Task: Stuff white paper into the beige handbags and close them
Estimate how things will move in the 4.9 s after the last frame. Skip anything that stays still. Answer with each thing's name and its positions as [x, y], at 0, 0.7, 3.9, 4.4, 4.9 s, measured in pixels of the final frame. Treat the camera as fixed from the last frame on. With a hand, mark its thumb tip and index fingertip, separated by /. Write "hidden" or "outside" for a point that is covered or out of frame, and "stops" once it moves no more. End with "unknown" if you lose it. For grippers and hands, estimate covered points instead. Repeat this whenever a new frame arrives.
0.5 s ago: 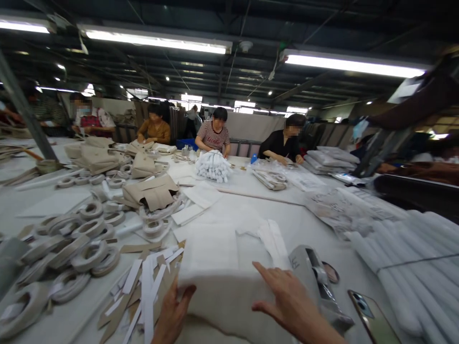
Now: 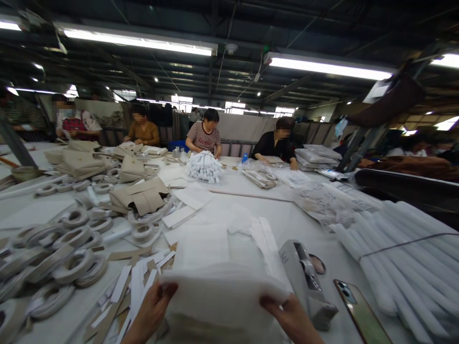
white foam paper sheet: [221, 304] [206, 308] [198, 254] [230, 219] [222, 204]
left hand: [175, 281]/[179, 279] [171, 292]/[172, 298] [187, 268]/[190, 257] [177, 250]/[178, 254] [173, 235]/[168, 238]
right hand: [260, 296]/[257, 296] [234, 329]/[236, 262] [223, 233]/[223, 237] [240, 221]/[243, 221] [239, 200]/[245, 203]

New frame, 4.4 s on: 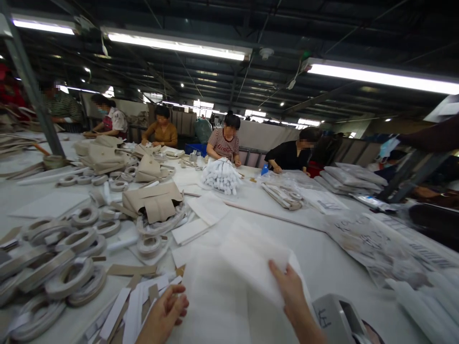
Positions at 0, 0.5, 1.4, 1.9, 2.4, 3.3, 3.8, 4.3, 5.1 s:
white foam paper sheet: [255, 256] [240, 229] stops
white foam paper sheet: [213, 304] [213, 304] [215, 283] [219, 343] outside [222, 327] [213, 303] [209, 316] outside
left hand: [185, 292]/[184, 292] [181, 264]/[174, 262] [192, 293]/[189, 276] [124, 308]/[145, 286] [171, 323]/[183, 290] [207, 324]/[191, 284] [196, 290]/[190, 276] [199, 317]/[185, 288] outside
right hand: [268, 262]/[270, 259] [263, 226]/[268, 231] [242, 289]/[245, 267] outside outside/[249, 307] [260, 330]/[248, 318] [240, 300]/[244, 302] [235, 299]/[233, 303] outside

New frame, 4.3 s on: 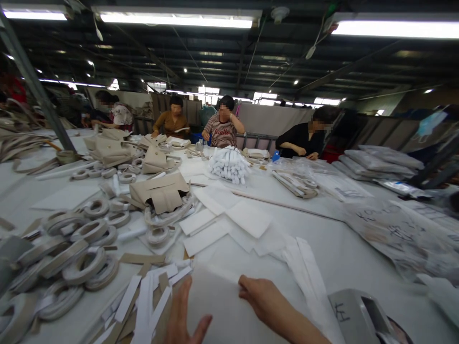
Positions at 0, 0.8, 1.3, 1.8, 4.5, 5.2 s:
white foam paper sheet: [219, 308] outside outside outside [229, 278] [261, 227]
left hand: [207, 310]/[193, 280] outside [196, 333]/[192, 336] [194, 326]/[190, 330] [200, 271]/[210, 268] unknown
right hand: [245, 294]/[243, 297] outside outside/[261, 331] unknown

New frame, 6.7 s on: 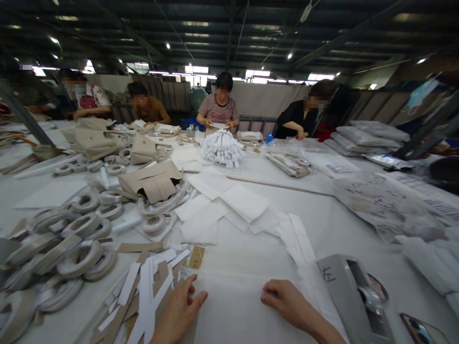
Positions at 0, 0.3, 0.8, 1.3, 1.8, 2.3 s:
white foam paper sheet: [233, 308] [234, 313] [233, 308] [243, 314] [239, 310] [238, 313]
left hand: [202, 291]/[196, 276] [206, 297]/[198, 278] [214, 282]/[206, 270] [213, 282]/[208, 282] [212, 287]/[206, 290] [212, 285]/[206, 288]
right hand: [265, 295]/[267, 304] [263, 295]/[267, 306] [257, 286]/[261, 292] [279, 267]/[276, 269] [250, 298]/[250, 266] [250, 286]/[251, 285]

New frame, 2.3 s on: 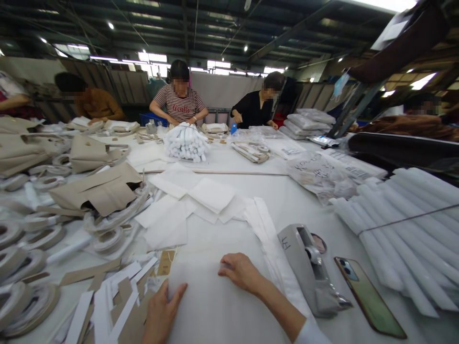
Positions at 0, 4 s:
white foam paper sheet: [212, 301] [209, 198]
left hand: [182, 284]/[178, 288] [157, 219]/[155, 201]
right hand: [220, 272]/[221, 271] [213, 194]/[225, 194]

